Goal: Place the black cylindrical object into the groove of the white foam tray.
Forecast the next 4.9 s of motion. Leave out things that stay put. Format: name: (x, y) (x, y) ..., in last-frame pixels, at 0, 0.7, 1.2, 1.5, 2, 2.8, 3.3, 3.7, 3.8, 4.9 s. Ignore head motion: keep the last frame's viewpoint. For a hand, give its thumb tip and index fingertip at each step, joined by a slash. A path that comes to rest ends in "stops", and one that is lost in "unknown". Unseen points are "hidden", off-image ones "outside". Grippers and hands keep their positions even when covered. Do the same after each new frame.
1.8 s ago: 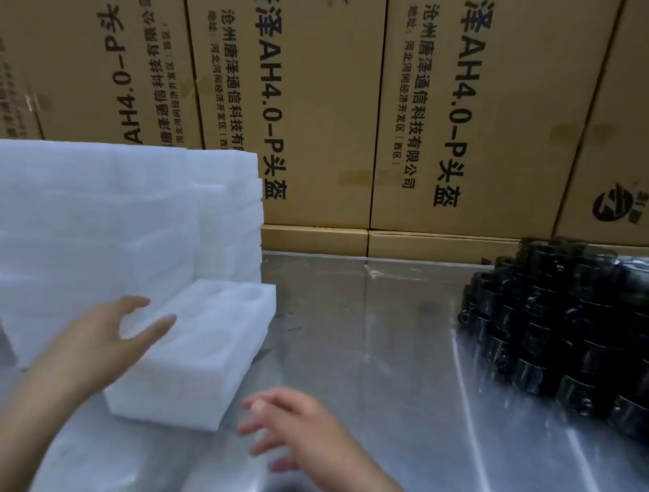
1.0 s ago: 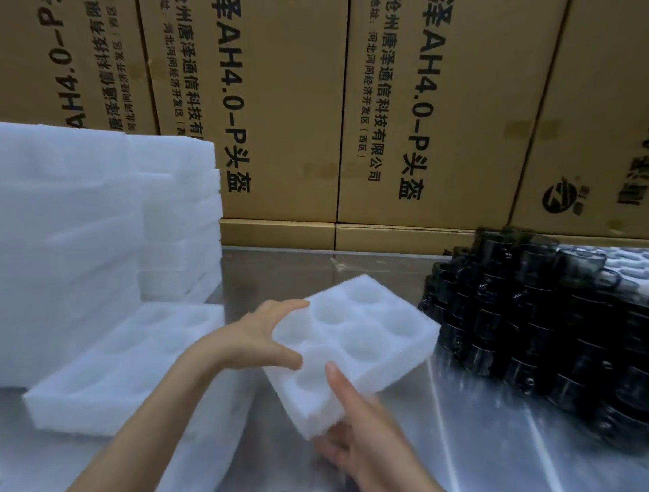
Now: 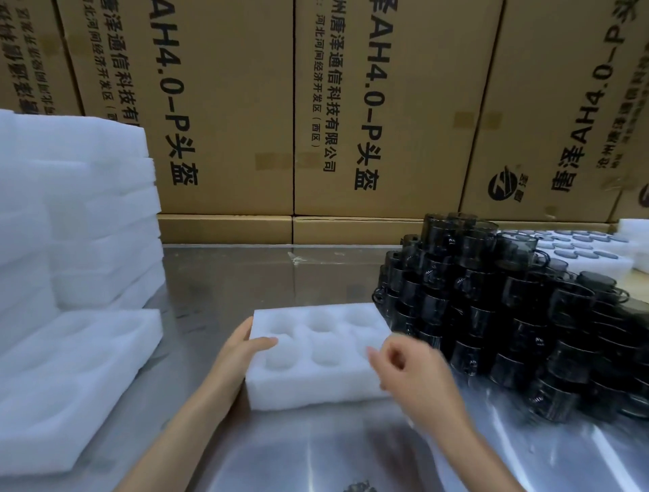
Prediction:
smoky black glass cup: (481, 244) (482, 243) (297, 302) (288, 302) (282, 305) (278, 320) stops
smoky black glass cup: (442, 236) (442, 236) (442, 236) (442, 236) (442, 236) (442, 236) (442, 236) (435, 233) (434, 232) (327, 309)
left hand: (278, 344)/(283, 322) (270, 342)/(277, 319) (288, 313)/(277, 278) (298, 304)/(292, 285) (261, 296)/(281, 284) (266, 325)/(281, 290) (266, 341)/(283, 308) (255, 316)/(279, 310) (257, 316)/(282, 314) (295, 344)/(303, 339)
right hand: (370, 346)/(391, 371) (479, 234)/(482, 232) (299, 293)/(307, 302) (287, 282)/(288, 272) (264, 297)/(294, 292) (306, 325)/(288, 295) (303, 336)/(284, 314) (377, 244)/(370, 235) (411, 211)/(413, 203) (332, 307)/(331, 310)

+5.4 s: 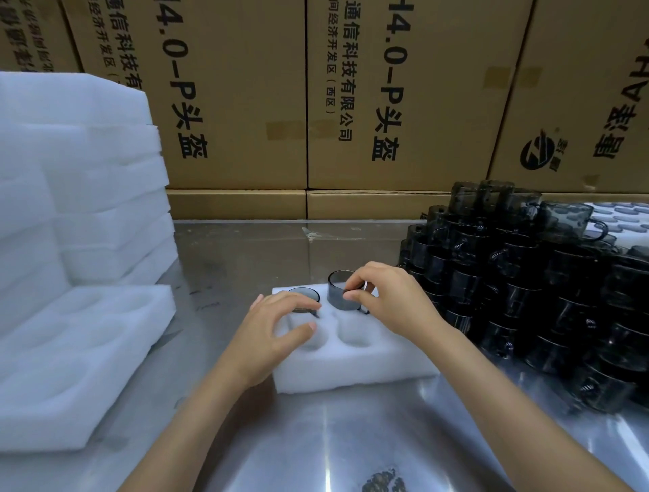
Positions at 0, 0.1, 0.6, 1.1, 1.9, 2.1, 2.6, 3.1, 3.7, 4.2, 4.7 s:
smoky black glass cup: (345, 290) (344, 294) (343, 296) (332, 297) stops
smoky black glass cup: (565, 222) (565, 222) (565, 222) (565, 222) (564, 216) (536, 191) (377, 284) (370, 283) (370, 285) (373, 293) (370, 292)
left hand: (316, 322)/(323, 309) (317, 320)/(325, 303) (342, 324)/(339, 284) (339, 315)/(338, 275) (351, 354)/(326, 356) (352, 354)/(326, 356) (353, 357)/(333, 355) (352, 358)/(338, 353) (354, 357)/(335, 357) (356, 340)/(354, 328) (377, 321)/(374, 290)
right hand: (346, 289)/(346, 292) (347, 288)/(343, 294) (354, 305)/(335, 283) (357, 294)/(345, 268) (549, 210)/(554, 209) (538, 183)/(540, 181) (363, 263)/(381, 277) (356, 284)/(372, 285) (362, 287)/(374, 291) (382, 271)/(370, 271) (387, 308)/(369, 286)

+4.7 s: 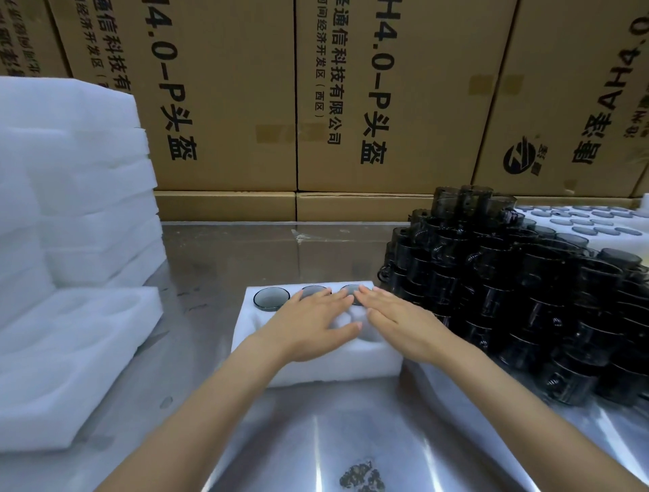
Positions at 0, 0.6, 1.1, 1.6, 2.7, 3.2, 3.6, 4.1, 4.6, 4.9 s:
smoky black glass cup: (501, 210) (499, 209) (497, 209) (375, 250) (261, 315) (265, 320) (260, 332) (264, 334) (270, 332) (270, 332)
left hand: (358, 321)/(357, 291) (259, 275)/(270, 273) (230, 293)/(256, 301) (286, 315)/(276, 276) (218, 286)/(262, 288) (230, 287)/(257, 286) (242, 353)/(258, 311) (249, 362)/(268, 327) (192, 304)/(222, 299) (205, 301)/(231, 301)
right hand: (368, 308)/(352, 288) (460, 182)/(456, 171) (493, 209)/(496, 203) (367, 239)/(377, 240) (231, 330)/(266, 293) (232, 339)/(264, 292) (268, 339)/(254, 299) (265, 349)/(257, 314) (416, 206)/(412, 192) (439, 190)/(446, 178)

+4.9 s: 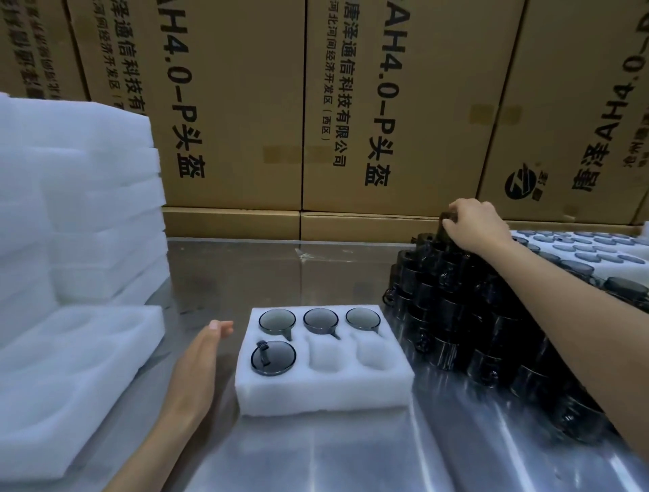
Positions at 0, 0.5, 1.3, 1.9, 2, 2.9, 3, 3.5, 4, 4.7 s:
smoky black glass cup: (452, 225) (435, 206) (323, 345) (324, 350) stops
smoky black glass cup: (481, 228) (481, 228) (481, 228) (481, 228) (481, 228) (481, 228) (481, 228) (478, 222) (465, 211) (378, 338)
left hand: (211, 323)/(237, 323) (205, 319)/(233, 320) (214, 325)/(240, 328) (268, 343)/(281, 306) (312, 378)/(322, 321) (290, 380)/(304, 341) (271, 365)/(288, 332) (266, 353)/(286, 333) stops
right hand: (447, 216)/(453, 205) (437, 198)/(434, 193) (320, 338)/(312, 340) (333, 333)/(322, 296) (329, 351)/(316, 309) (385, 328)/(371, 305) (423, 284)/(410, 263) (476, 221)/(480, 201) (466, 208)/(470, 208) (379, 346)/(390, 350)

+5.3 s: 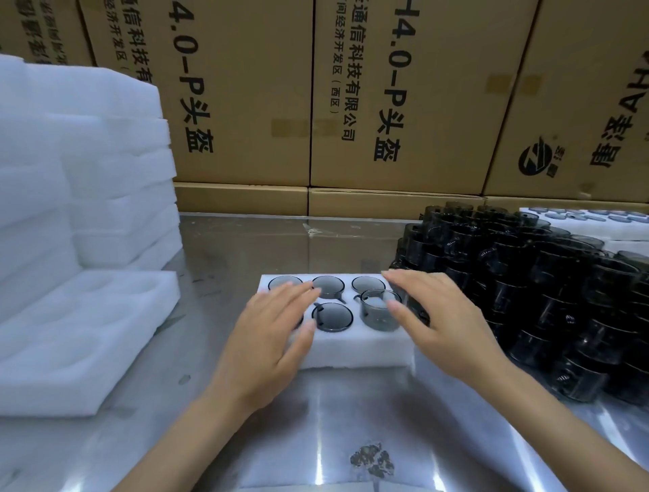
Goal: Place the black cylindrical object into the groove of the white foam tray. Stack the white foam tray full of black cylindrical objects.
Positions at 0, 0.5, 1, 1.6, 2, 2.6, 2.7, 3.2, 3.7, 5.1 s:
white foam tray: (333, 321) (333, 321) (325, 311) (291, 236) (283, 217) stops
white foam tray: (77, 337) (77, 337) (77, 337) (77, 337) (77, 337) (77, 337) (77, 337) (77, 337) (77, 337) (345, 319)
smoky black glass cup: (380, 309) (376, 321) (304, 207) stops
left hand: (313, 316)/(322, 287) (364, 343)/(375, 298) (304, 345)/(262, 272) (275, 252)/(249, 235) (268, 228)/(250, 220) (262, 223)/(251, 216) (261, 224)/(249, 215) (286, 263)/(273, 245) (245, 301)/(229, 261) (322, 285)/(319, 269)
right hand: (389, 301)/(380, 273) (378, 341)/(367, 301) (370, 342)/(381, 317) (323, 248)/(336, 254) (312, 235)/(316, 231) (310, 229)/(323, 215) (312, 229)/(327, 215) (332, 266)/(330, 253) (359, 312)/(343, 310) (424, 276)/(414, 265)

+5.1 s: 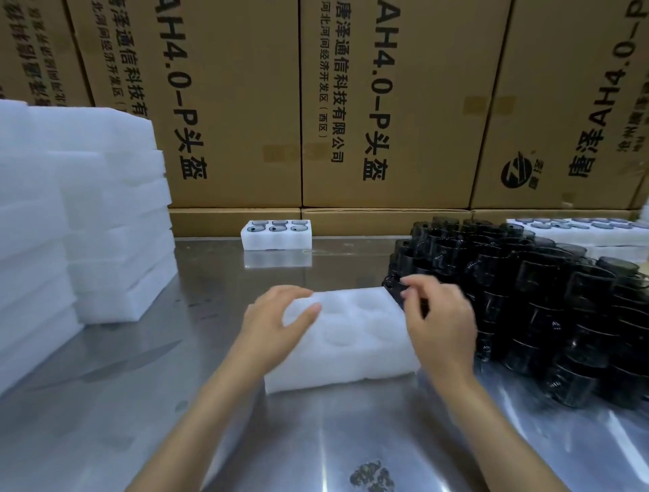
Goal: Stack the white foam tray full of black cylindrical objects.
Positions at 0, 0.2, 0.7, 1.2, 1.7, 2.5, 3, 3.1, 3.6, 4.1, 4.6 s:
smoky black glass cup: (449, 250) (449, 250) (446, 251) (447, 246) (317, 253) (292, 299) (292, 302) (292, 301) (294, 304) stops
left hand: (315, 304)/(312, 289) (262, 286)/(260, 278) (258, 300)/(260, 294) (262, 298)/(262, 296) (273, 302)/(266, 292) (284, 329)/(282, 280) (278, 331)/(294, 283) (276, 330)/(291, 279) (280, 318)/(287, 278) (279, 319)/(289, 292) (280, 332)/(282, 297)
right hand: (414, 291)/(404, 280) (452, 248)/(447, 230) (436, 236)/(446, 252) (439, 238)/(453, 249) (323, 245)/(325, 244) (291, 291)/(293, 292) (299, 308)/(286, 289) (299, 307)/(287, 288) (313, 295)/(296, 276) (304, 313)/(298, 298) (449, 260)/(468, 240)

